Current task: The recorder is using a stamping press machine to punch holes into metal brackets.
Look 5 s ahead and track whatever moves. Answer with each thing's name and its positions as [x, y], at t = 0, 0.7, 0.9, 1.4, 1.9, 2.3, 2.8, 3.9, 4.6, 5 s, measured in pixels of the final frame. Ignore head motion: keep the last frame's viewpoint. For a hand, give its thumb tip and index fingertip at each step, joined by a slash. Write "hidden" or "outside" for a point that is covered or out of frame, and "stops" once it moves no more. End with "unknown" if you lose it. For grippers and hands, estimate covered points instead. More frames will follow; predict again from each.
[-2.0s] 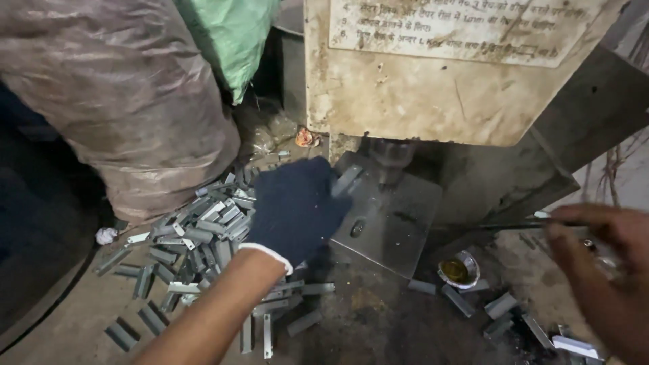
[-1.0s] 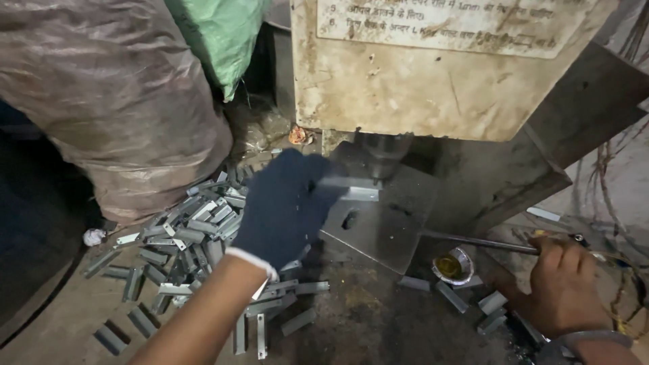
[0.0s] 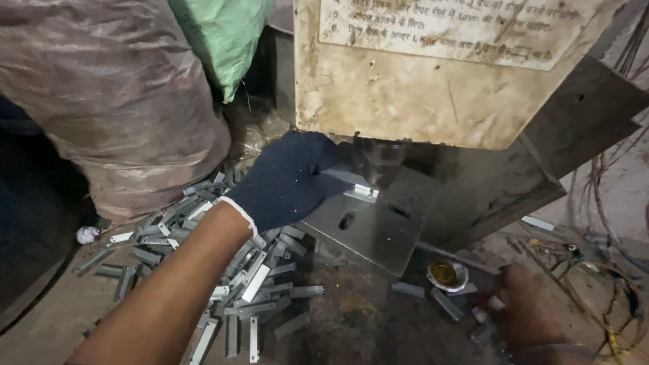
long metal press lever: [472, 265] [522, 227] [522, 227] [522, 227] [498, 254] [474, 261] [459, 270] [523, 227] [515, 244] [517, 240]
grey metal angle bracket: [351, 186] [348, 202] [352, 201] [354, 202] [352, 192] [356, 196] [354, 192] [344, 202] [356, 198] [357, 196]
left hand: [348, 188]/[338, 169] [340, 213]/[335, 201] [342, 216]/[339, 199] [346, 213]/[344, 195] [347, 198]/[349, 177] [343, 207]/[348, 194] [344, 197]/[347, 180] [335, 214]/[316, 157] [374, 205]/[358, 155] [368, 204]/[351, 159]
right hand: [481, 309]/[500, 285] [518, 275]/[535, 248] [514, 275]/[530, 252] [544, 239]/[585, 212] [579, 318]/[613, 284] [469, 304]/[499, 263] [461, 315]/[475, 290] [533, 268]/[563, 249] [523, 279]/[552, 232] [528, 264]/[562, 235]

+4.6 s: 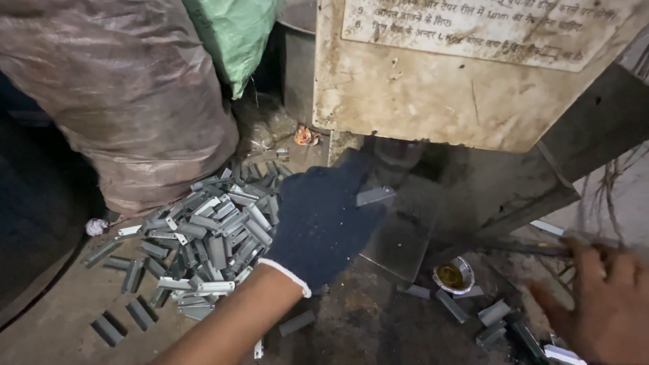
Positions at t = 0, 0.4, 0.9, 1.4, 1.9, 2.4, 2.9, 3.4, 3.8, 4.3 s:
long metal press lever: [529, 248] [531, 244] [535, 239] [531, 242] [507, 256] [472, 267] [500, 263] [543, 233] stops
grey metal angle bracket: [370, 197] [372, 195] [371, 196] [366, 195] [369, 193] [368, 192] [364, 190] [363, 193] [363, 198] [367, 212]
left hand: [389, 205]/[374, 153] [383, 204]/[367, 157] [377, 209]/[363, 177] [369, 209]/[362, 178] [372, 203]/[363, 175] [372, 201]/[366, 179] [370, 199]/[368, 175] [373, 208]/[364, 176] [362, 215]/[353, 181] [365, 221]/[350, 215]
right hand: [536, 284]/[569, 237] [542, 269]/[579, 241] [560, 273]/[603, 243] [549, 278]/[584, 240] [536, 351]/[560, 323] [472, 312]/[499, 279] [519, 300]/[531, 279] [573, 256]/[613, 233] [562, 263]/[612, 227] [561, 266]/[610, 222]

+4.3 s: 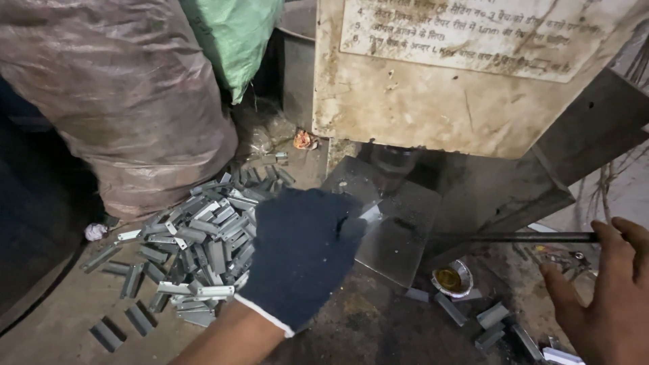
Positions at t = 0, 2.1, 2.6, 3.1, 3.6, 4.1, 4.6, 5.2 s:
long metal press lever: [532, 237] [539, 235] [539, 235] [539, 235] [539, 235] [522, 246] [494, 259] [464, 270]
grey metal angle bracket: [365, 216] [358, 192] [343, 193] hidden hidden hidden hidden hidden
grey metal angle bracket: hidden hidden hidden hidden [381, 235] [371, 206] [367, 193] [369, 188]
left hand: [363, 225]/[348, 219] [356, 197]/[343, 173] [340, 200]/[330, 175] [287, 174]/[302, 197] [381, 254]/[374, 243] [364, 219]/[365, 207] [357, 188]/[349, 175] [358, 180]/[349, 166]

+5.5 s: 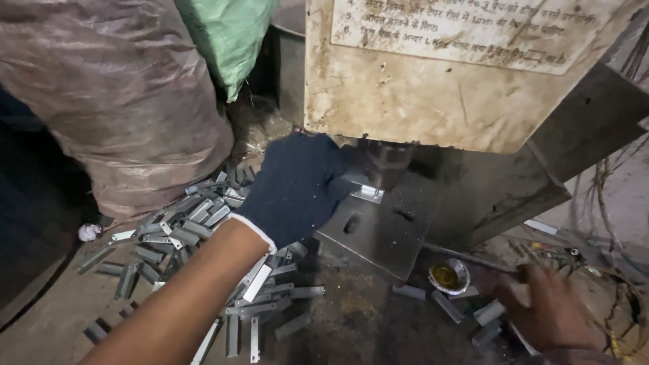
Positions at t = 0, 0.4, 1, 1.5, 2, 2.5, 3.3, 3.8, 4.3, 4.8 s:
long metal press lever: [487, 264] [528, 233] [530, 234] [525, 234] [497, 254] [497, 257] [458, 271] [514, 249] [528, 246] [525, 244]
grey metal angle bracket: [361, 190] [360, 200] [362, 209] [357, 210] [358, 193] [356, 189] [360, 184] [360, 187] stops
left hand: [354, 189]/[354, 175] [352, 218]/[346, 194] [354, 232]/[344, 207] [353, 225]/[339, 208] [342, 199]/[340, 175] [349, 195]/[342, 169] [358, 190]/[339, 165] [352, 196]/[329, 179] [350, 198]/[347, 173] [348, 201]/[359, 170]
right hand: [499, 290]/[518, 281] [541, 255]/[579, 229] [535, 263]/[564, 232] [539, 264]/[571, 228] [493, 287]/[541, 249] [480, 300]/[530, 250] [448, 329]/[479, 268] [526, 284]/[548, 255] [538, 271]/[565, 240] [536, 269]/[563, 237]

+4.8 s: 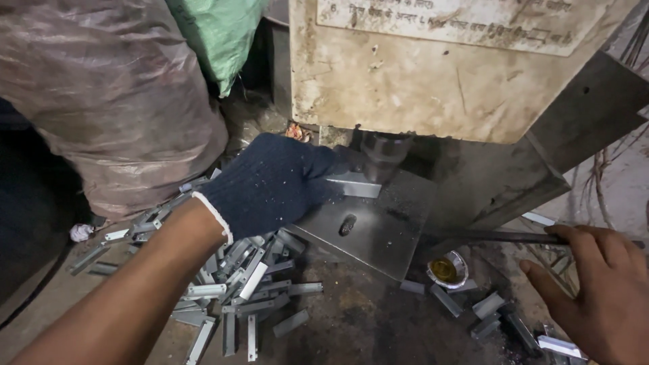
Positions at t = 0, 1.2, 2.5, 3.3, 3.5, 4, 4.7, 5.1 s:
long metal press lever: [519, 237] [528, 226] [463, 264] [527, 227] [526, 227] [522, 226] [498, 251] [486, 251]
grey metal angle bracket: [352, 186] [357, 199] [362, 194] [357, 193] [357, 195] [347, 211] [358, 202] [353, 187]
left hand: [340, 195]/[351, 163] [367, 214]/[358, 151] [352, 206]/[348, 184] [341, 198]/[336, 190] [340, 199]/[337, 188] [345, 196]/[348, 196] [357, 205]/[340, 198] [339, 187]/[333, 173]
right hand: [531, 263]/[558, 230] [548, 251]/[587, 214] [454, 308]/[471, 283] [551, 258]/[585, 230] [543, 262]/[574, 223] [532, 261]/[568, 227] [493, 294]/[530, 244] [478, 296]/[520, 247]

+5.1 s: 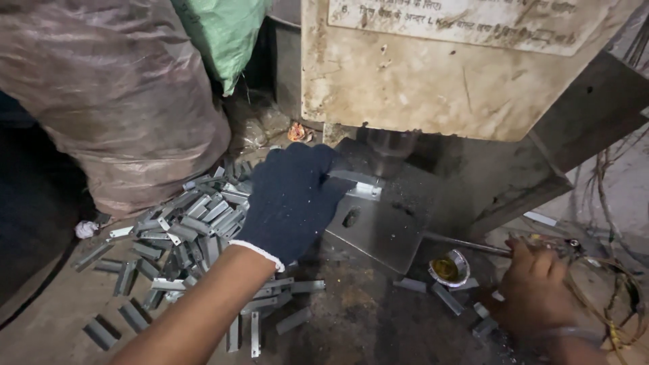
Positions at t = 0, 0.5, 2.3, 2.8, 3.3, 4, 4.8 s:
long metal press lever: [487, 248] [460, 260] [534, 223] [534, 223] [534, 223] [534, 223] [522, 244]
grey metal angle bracket: [356, 185] [357, 182] [235, 187] hidden hidden hidden hidden
grey metal angle bracket: hidden hidden hidden hidden hidden [354, 188] [373, 206]
left hand: [341, 185]/[336, 171] [341, 174]/[334, 163] [219, 180]/[229, 185] [211, 224]/[218, 220] [324, 272]/[324, 250] [368, 193]/[344, 200] [377, 213]/[358, 214]
right hand: [478, 294]/[520, 245] [457, 308]/[484, 260] unknown

